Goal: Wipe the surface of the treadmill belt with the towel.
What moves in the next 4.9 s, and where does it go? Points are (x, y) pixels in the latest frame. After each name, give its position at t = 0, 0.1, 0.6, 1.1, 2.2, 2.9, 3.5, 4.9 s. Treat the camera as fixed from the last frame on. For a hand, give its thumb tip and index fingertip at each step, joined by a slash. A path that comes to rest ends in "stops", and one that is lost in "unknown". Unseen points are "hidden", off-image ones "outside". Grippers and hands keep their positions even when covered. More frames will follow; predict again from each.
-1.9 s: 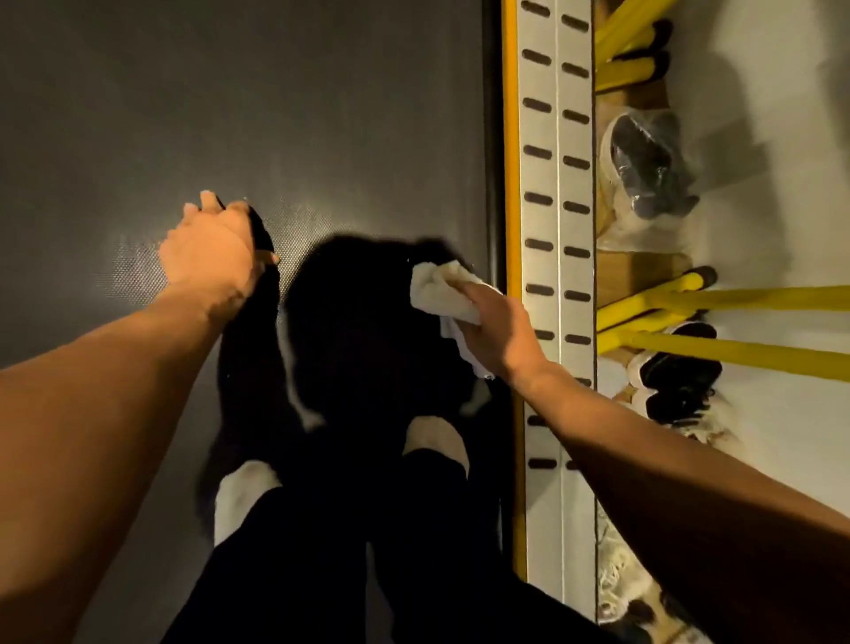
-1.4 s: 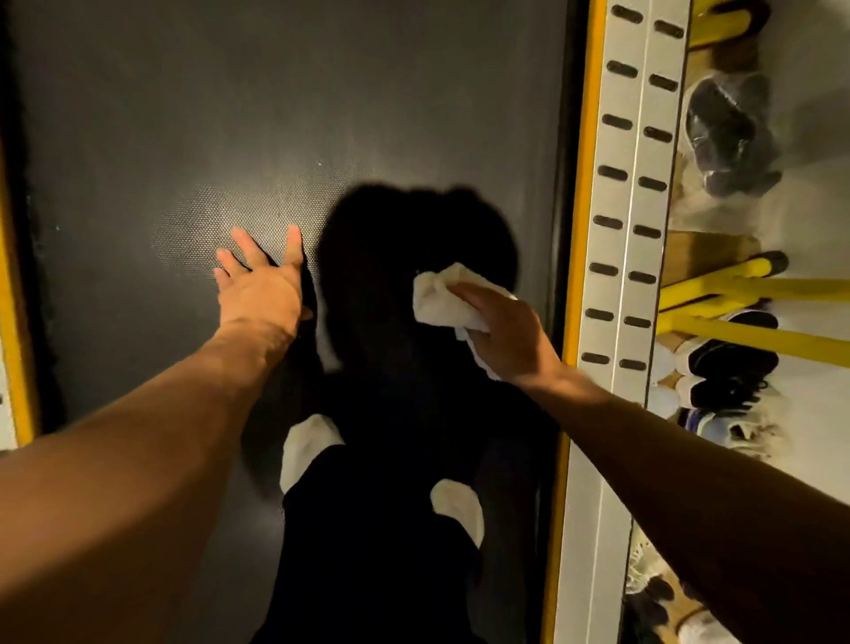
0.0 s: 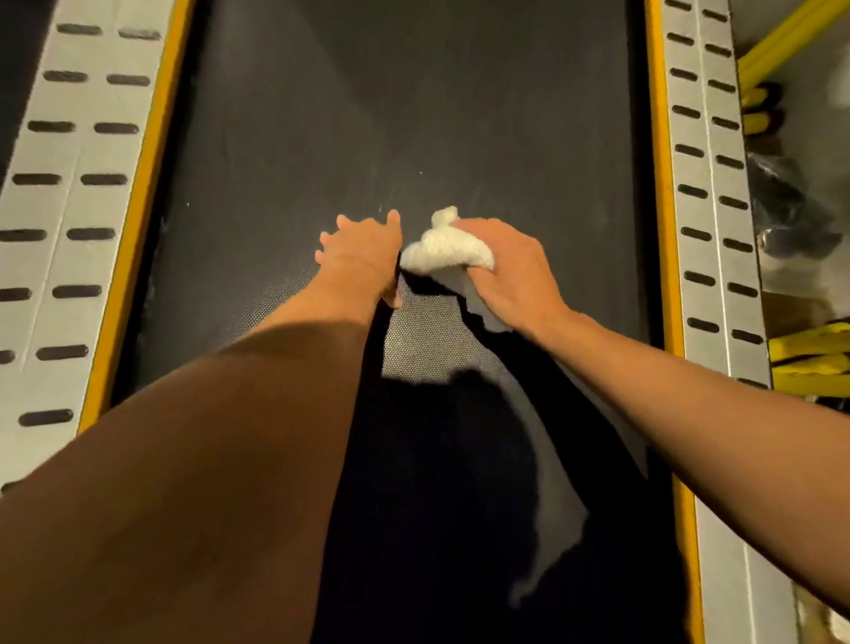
white towel: (449, 247) (456, 244) (394, 232) (397, 167) (313, 221) (281, 172) (202, 214) (249, 389)
left hand: (397, 284)/(386, 221) (393, 305)/(384, 231) (327, 318)/(281, 239) (325, 316)/(280, 235) (324, 316)/(282, 241) (291, 334)/(237, 248) (273, 362)/(222, 265) (116, 296)/(96, 227)
right hand: (480, 265)/(455, 231) (478, 264)/(457, 232) (418, 267)/(389, 227) (430, 190)/(403, 156) (335, 236)/(317, 229) (298, 185)/(282, 142) (232, 213)/(194, 179) (278, 381)/(240, 377)

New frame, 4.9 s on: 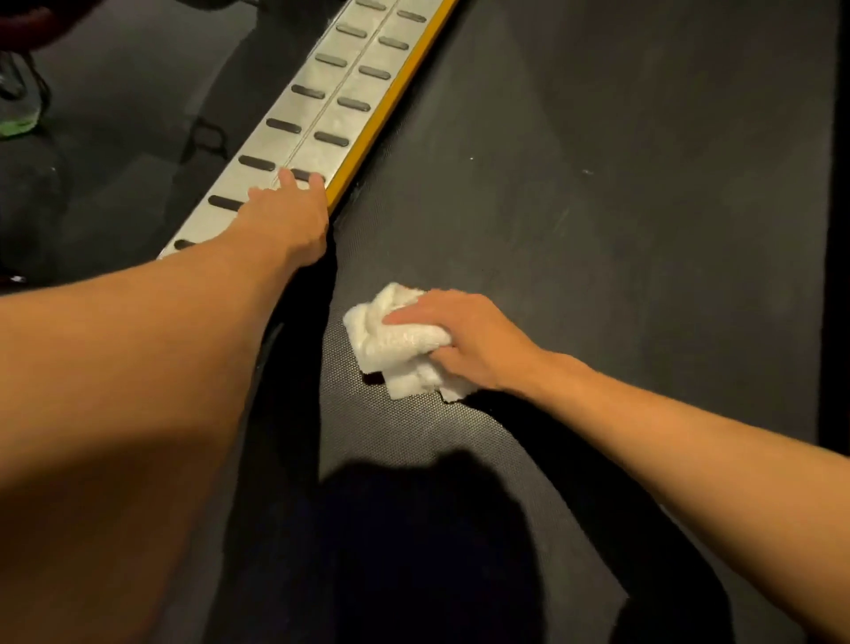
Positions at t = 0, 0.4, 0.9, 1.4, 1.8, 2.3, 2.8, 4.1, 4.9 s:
white towel: (398, 345) (419, 333) (441, 366) (513, 329) (504, 365) (579, 368) (590, 398) (693, 436) (765, 433)
left hand: (303, 234)/(310, 174) (345, 239)/(338, 201) (368, 280)/(351, 233) (396, 309)/(372, 237) (410, 322)/(402, 257) (436, 350)/(432, 278) (432, 350)/(450, 296) (461, 374)/(501, 335) (467, 375)/(501, 334)
right hand: (430, 345)/(392, 332) (434, 348)/(413, 343) (478, 366)/(434, 335) (545, 328)/(511, 294) (539, 366)/(500, 347) (601, 369)/(569, 355) (626, 449)/(587, 390) (723, 461)/(683, 419) (789, 452)/(760, 423)

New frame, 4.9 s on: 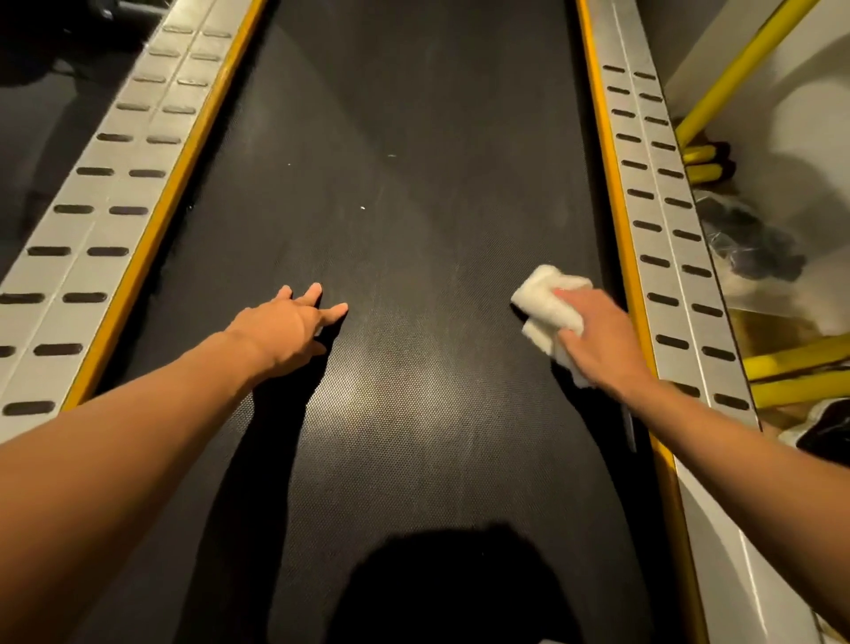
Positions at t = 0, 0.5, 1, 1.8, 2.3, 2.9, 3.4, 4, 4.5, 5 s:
white towel: (550, 312) (534, 367) (577, 299) (567, 301) (538, 314) (480, 291) (375, 348) (377, 217) (331, 191) (394, 146)
left hand: (320, 341)/(345, 301) (320, 343)/(345, 300) (321, 342)/(345, 302) (317, 345)/(344, 301) (313, 348)/(341, 303) (308, 352)/(331, 306) (292, 348)/(295, 294) (296, 349)/(285, 300) (293, 345)/(287, 291) (286, 339)/(284, 284)
right hand: (565, 319)/(547, 306) (557, 376)/(535, 343) (557, 355)/(574, 319) (564, 320)/(574, 284) (539, 307)/(548, 298) (488, 305)/(487, 298) (394, 371)/(379, 372) (384, 221)/(372, 206) (350, 199)/(337, 186) (398, 153)/(408, 134)

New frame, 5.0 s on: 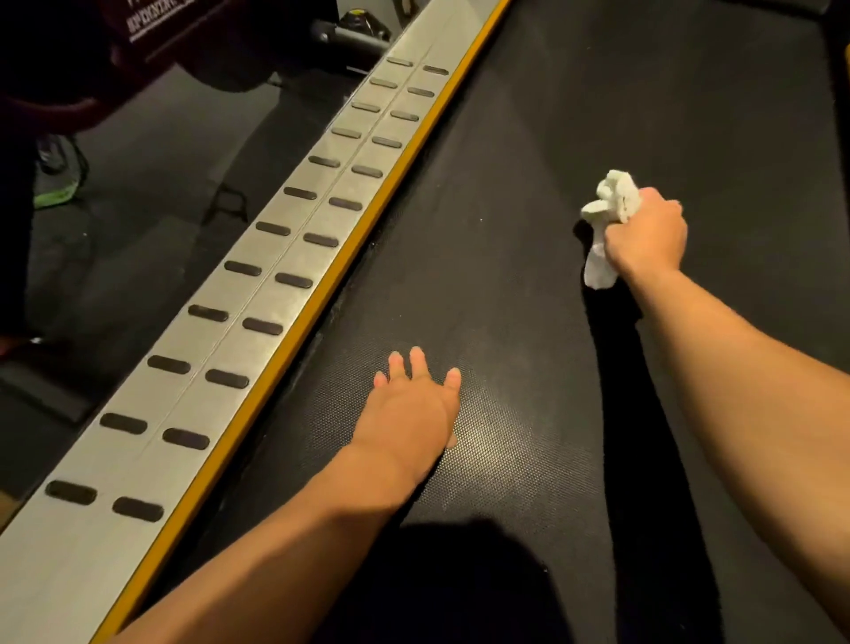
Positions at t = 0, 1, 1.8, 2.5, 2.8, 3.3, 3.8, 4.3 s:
white towel: (610, 219) (559, 214) (462, 320) (394, 348) (417, 329) (387, 323) (311, 407) (296, 504)
left hand: (444, 424)/(454, 356) (441, 427)/(455, 358) (445, 430)/(456, 367) (292, 391)/(270, 346) (271, 414)/(270, 351) (224, 434)/(267, 351) (236, 409)/(263, 328) (215, 435)/(278, 348)
right hand: (615, 229)/(631, 209) (573, 228)/(567, 204) (472, 317)/(453, 301) (420, 371)/(413, 364) (431, 347)/(409, 346) (394, 344)/(399, 343) (340, 440)/(311, 408) (333, 532)/(307, 521)

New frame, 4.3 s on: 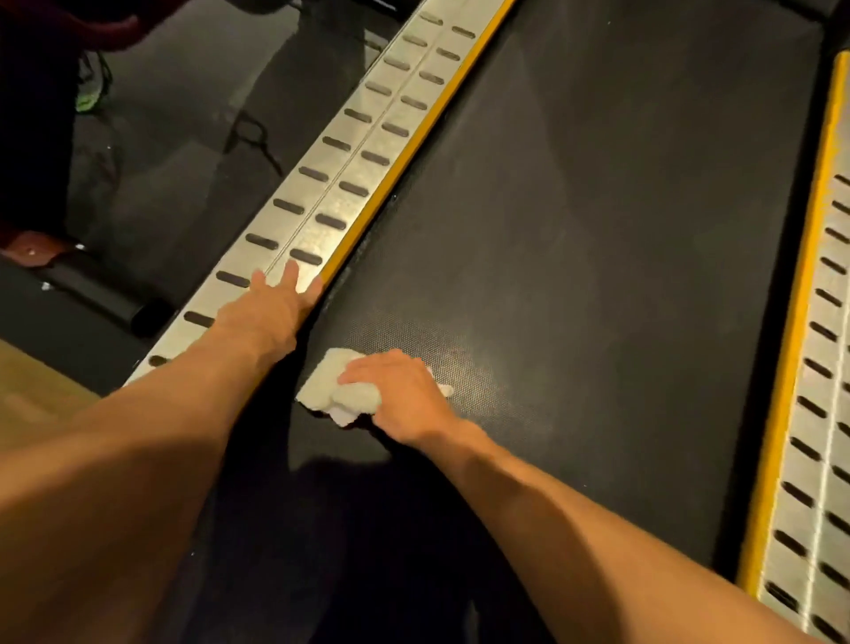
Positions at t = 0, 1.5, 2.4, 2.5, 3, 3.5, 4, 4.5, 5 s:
white towel: (337, 386) (409, 381) (435, 456) (433, 459) (422, 491) (405, 536) (460, 516) (499, 592) (579, 606)
left hand: (269, 337)/(317, 276) (279, 385)/(294, 333) (361, 468)/(361, 405) (354, 502)/(358, 425) (342, 501)/(358, 423) (347, 493)/(362, 416) (343, 491)/(361, 414) (353, 501)/(356, 428) (387, 542)/(384, 458)
right hand: (363, 406)/(344, 398) (418, 409)/(409, 383) (445, 477)/(437, 462) (450, 481)/(437, 463) (439, 514)/(432, 499) (415, 557)/(407, 544) (466, 545)/(472, 544) (503, 625)/(502, 597) (592, 640)/(584, 587)

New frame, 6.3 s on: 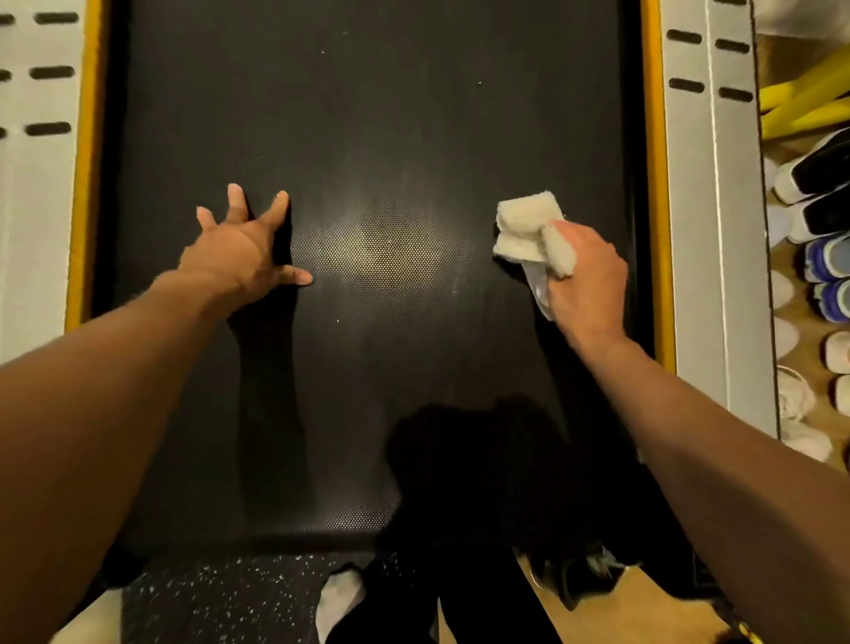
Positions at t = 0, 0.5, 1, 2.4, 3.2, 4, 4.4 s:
white towel: (533, 239) (369, 338) (318, 329) (149, 366) (185, 382) (362, 368) (427, 434)
left hand: (308, 278)/(281, 194) (286, 264)/(265, 205) (227, 294)/(205, 231) (67, 344)/(83, 269) (110, 348)/(110, 278) (255, 369)/(262, 336) (366, 423)/(340, 330)
right hand: (531, 255)/(547, 226) (384, 342)/(377, 340) (340, 336)/(326, 327) (168, 390)/(158, 365) (208, 387)/(195, 372) (387, 381)/(366, 353) (458, 449)/(428, 422)

